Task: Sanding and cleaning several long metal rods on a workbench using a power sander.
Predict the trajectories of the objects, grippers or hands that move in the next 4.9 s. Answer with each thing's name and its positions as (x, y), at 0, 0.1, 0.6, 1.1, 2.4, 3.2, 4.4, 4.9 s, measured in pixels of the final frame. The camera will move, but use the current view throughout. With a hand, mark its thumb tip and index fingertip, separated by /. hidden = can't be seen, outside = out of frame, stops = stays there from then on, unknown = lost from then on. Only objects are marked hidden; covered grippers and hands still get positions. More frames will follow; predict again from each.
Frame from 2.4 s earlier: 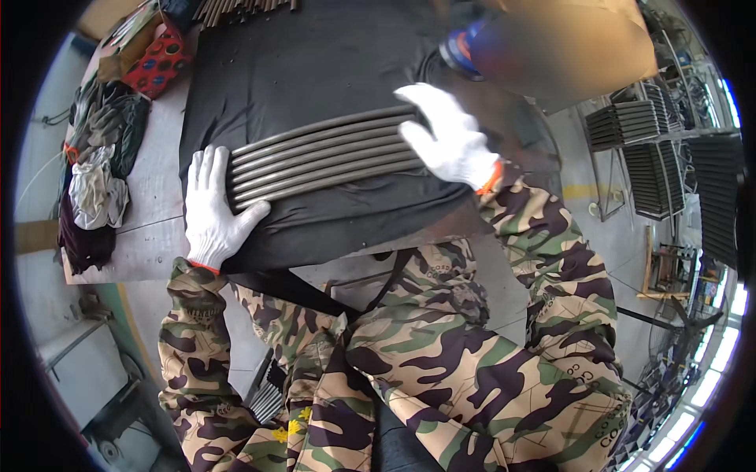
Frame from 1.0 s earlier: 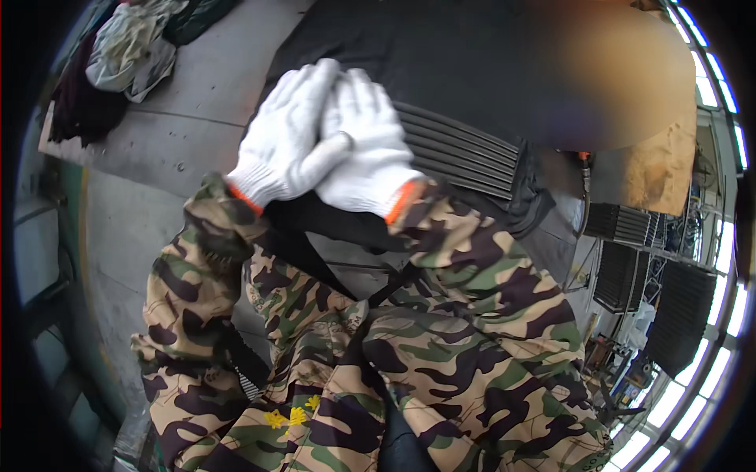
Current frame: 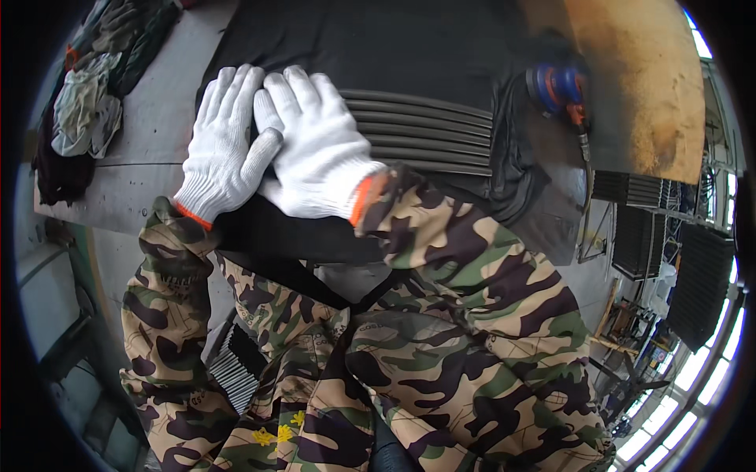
bunch of gray metal rods: (373, 127) (411, 129) (401, 122) (376, 121) (353, 127) (370, 127) (369, 134) (369, 134)
dark gray rag: hidden hidden hidden hidden (557, 56) (557, 56) (559, 51) (512, 21)
left hand: (275, 133)/(255, 72) (281, 127)/(259, 68) (284, 108)/(280, 53) (263, 113)/(256, 60) (283, 129)/(271, 86) (279, 150)/(261, 76) (303, 186)/(268, 100) (288, 141)/(267, 80)
right hand: (259, 170)/(264, 86) (300, 170)/(314, 84) (277, 170)/(301, 88) (441, 134)/(458, 84) (458, 152)/(466, 110) (436, 145)/(443, 103) (575, 57)/(585, 49) (552, 37)/outside

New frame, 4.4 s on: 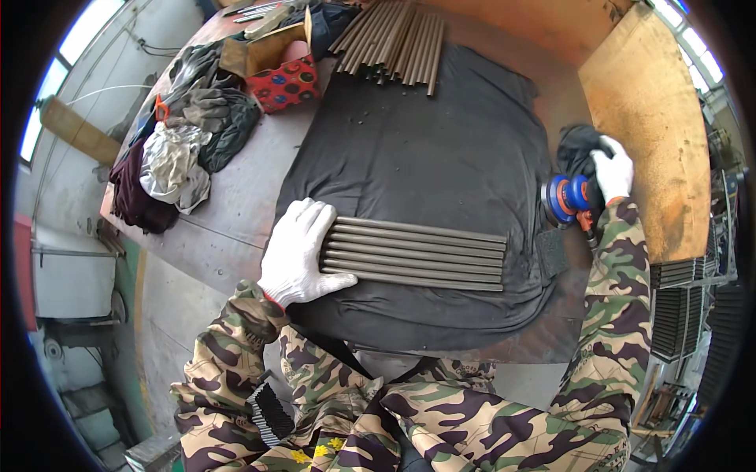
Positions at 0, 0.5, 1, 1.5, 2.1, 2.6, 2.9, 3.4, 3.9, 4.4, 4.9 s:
bunch of gray metal rods: (408, 254) (408, 254) (473, 273) (369, 248) (401, 249) (361, 239) (405, 233) (462, 223) (414, 236) (417, 240) (402, 244)
dark gray rag: (579, 146) (511, 155) (350, 218) (401, 228) (479, 208) (400, 231) (488, 208) (379, 224) (510, 198) (537, 183) (561, 169)
left hand: (353, 282)/(331, 211) (344, 246)/(331, 195) (331, 237)/(316, 187) (339, 246)/(329, 199) (331, 246)/(326, 202) (330, 237)/(324, 194) (340, 216)/(327, 178) (328, 215)/(326, 179) (343, 230)/(329, 183) (334, 241)/(323, 189) (340, 256)/(320, 199)
right hand: (594, 149)/(603, 136) (547, 160)/(545, 111) (338, 243)/(342, 207) (400, 248)/(409, 218) (482, 222)/(493, 191) (402, 257)/(404, 218) (485, 222)/(498, 191) (368, 261)/(369, 219) (508, 193)/(526, 168) (602, 85)/(622, 89) (463, 272)/(475, 214)

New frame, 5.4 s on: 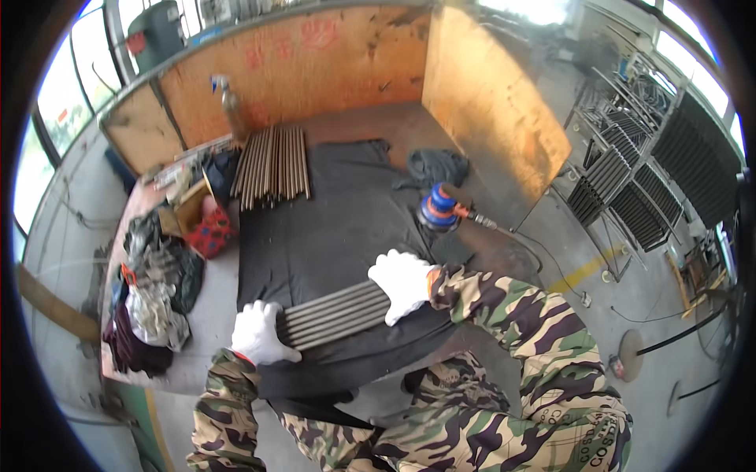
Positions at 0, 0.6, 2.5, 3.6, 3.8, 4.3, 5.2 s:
bunch of gray metal rods: (338, 315) (338, 314) (312, 297) (271, 327) (235, 394) (234, 445) (188, 357)
stained white rag: (157, 316) (157, 316) (157, 316) (157, 316) (157, 316) (168, 299) (159, 332)
left hand: (297, 356)/(277, 311) (300, 349)/(282, 321) (335, 319)/(320, 313) (329, 396)/(315, 390) (313, 428)/(302, 426) (299, 459)/(291, 457) (241, 393)/(242, 387)
right hand: (391, 317)/(379, 278) (390, 314)/(382, 285) (244, 250)/(226, 240) (151, 252)/(151, 261) (166, 322)/(160, 315) (165, 279)/(166, 275) (137, 312)/(132, 278)

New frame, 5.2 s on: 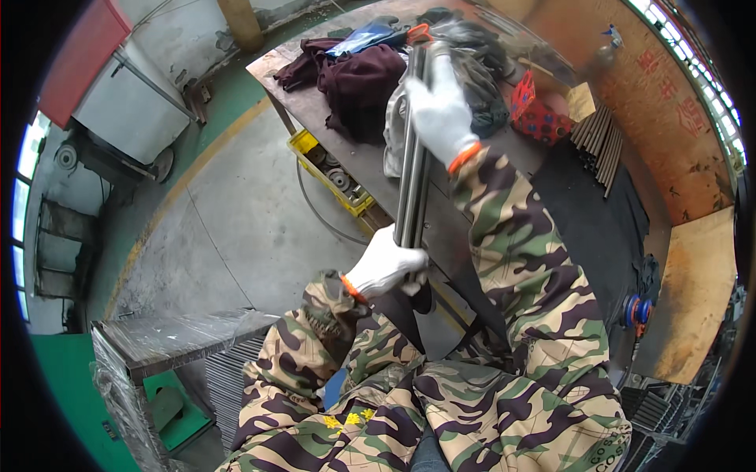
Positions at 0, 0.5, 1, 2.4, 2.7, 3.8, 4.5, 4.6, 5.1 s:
bunch of gray metal rods: (415, 177) (415, 169) (392, 256) (280, 383) (266, 358) (251, 388) (247, 383) (249, 383) (244, 387)
stained white rag: (402, 122) (391, 121) (423, 105) (382, 183) stops
left hand: (424, 257)/(424, 248) (406, 253)/(423, 249) (383, 359)/(389, 348) (324, 383)/(326, 385) (306, 354)/(310, 357) (296, 385)/(302, 388) (288, 381)/(291, 388) (289, 383)/(290, 390) (289, 385)/(271, 396)
right hand: (405, 82)/(429, 53) (403, 125)/(399, 125) (451, 67)/(448, 50) (528, 196)/(477, 191) (527, 211)/(485, 215) (532, 194)/(509, 200) (531, 196)/(514, 202) (528, 198)/(511, 204) (522, 196)/(507, 202)

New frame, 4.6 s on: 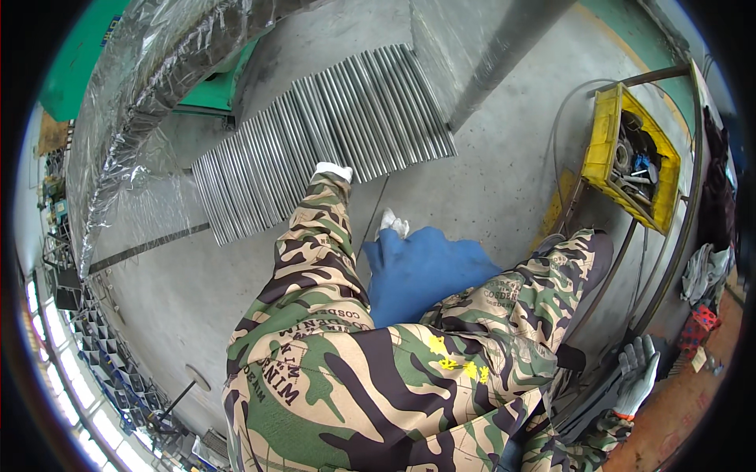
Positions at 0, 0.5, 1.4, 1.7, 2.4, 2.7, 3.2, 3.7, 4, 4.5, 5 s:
bunch of brownish metal rods: hidden hidden hidden hidden hidden (704, 334) (704, 334) (706, 313) (706, 321) (702, 304) (698, 306)
left hand: (342, 168)/(332, 173) (348, 175)/(316, 161) (378, 195)/(363, 178) (404, 199)/(404, 192) (568, 231)/(578, 229) (653, 293)/(665, 297) (655, 282)/(676, 273) (654, 290)/(677, 278) (653, 291)/(676, 281) (658, 298)/(680, 280) (694, 265)/(690, 257)
right hand: (657, 354)/(645, 336) (657, 348)/(645, 331) (654, 347)/(644, 328) (651, 356)/(644, 333) (604, 394)/(604, 373) (598, 398)/(600, 380) (683, 321)/(678, 324) (691, 303)/(683, 311) (693, 303)/(687, 311) (688, 298)/(684, 304) (687, 294)/(684, 299)

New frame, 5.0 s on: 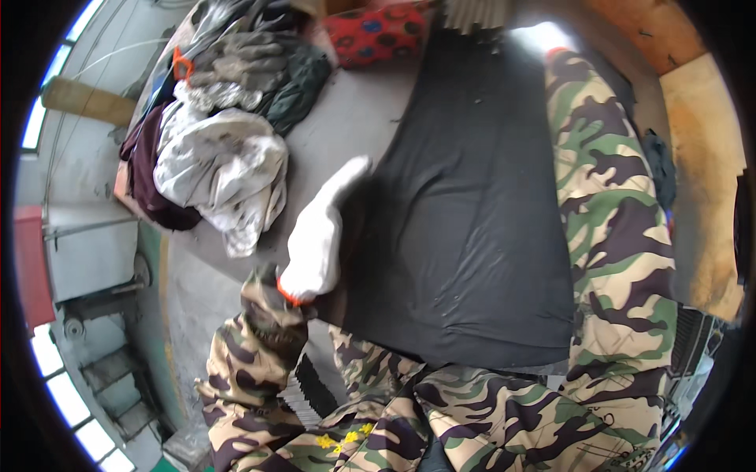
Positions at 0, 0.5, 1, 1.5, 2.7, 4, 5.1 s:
bunch of brownish metal rods: (520, 19) (538, 6) (560, 15) (615, 93) (577, 136) (538, 190) (550, 188)
blue and orange power sander: (651, 242) (651, 242) (651, 242) (651, 242) (651, 242) (651, 242) (675, 148)
left hand: (332, 214)/(356, 169) (390, 248)/(397, 201) (404, 247)/(398, 197) (400, 218)/(395, 175) (577, 106)/(578, 102) (476, 209)/(464, 134) (496, 191)/(474, 128)
right hand: (509, 33)/(521, 33) (526, 38)/(532, 40) (561, 36)/(565, 49) (583, 137)/(576, 142) (584, 213)/(583, 187) (572, 211)/(590, 153) (670, 134)/(678, 122)

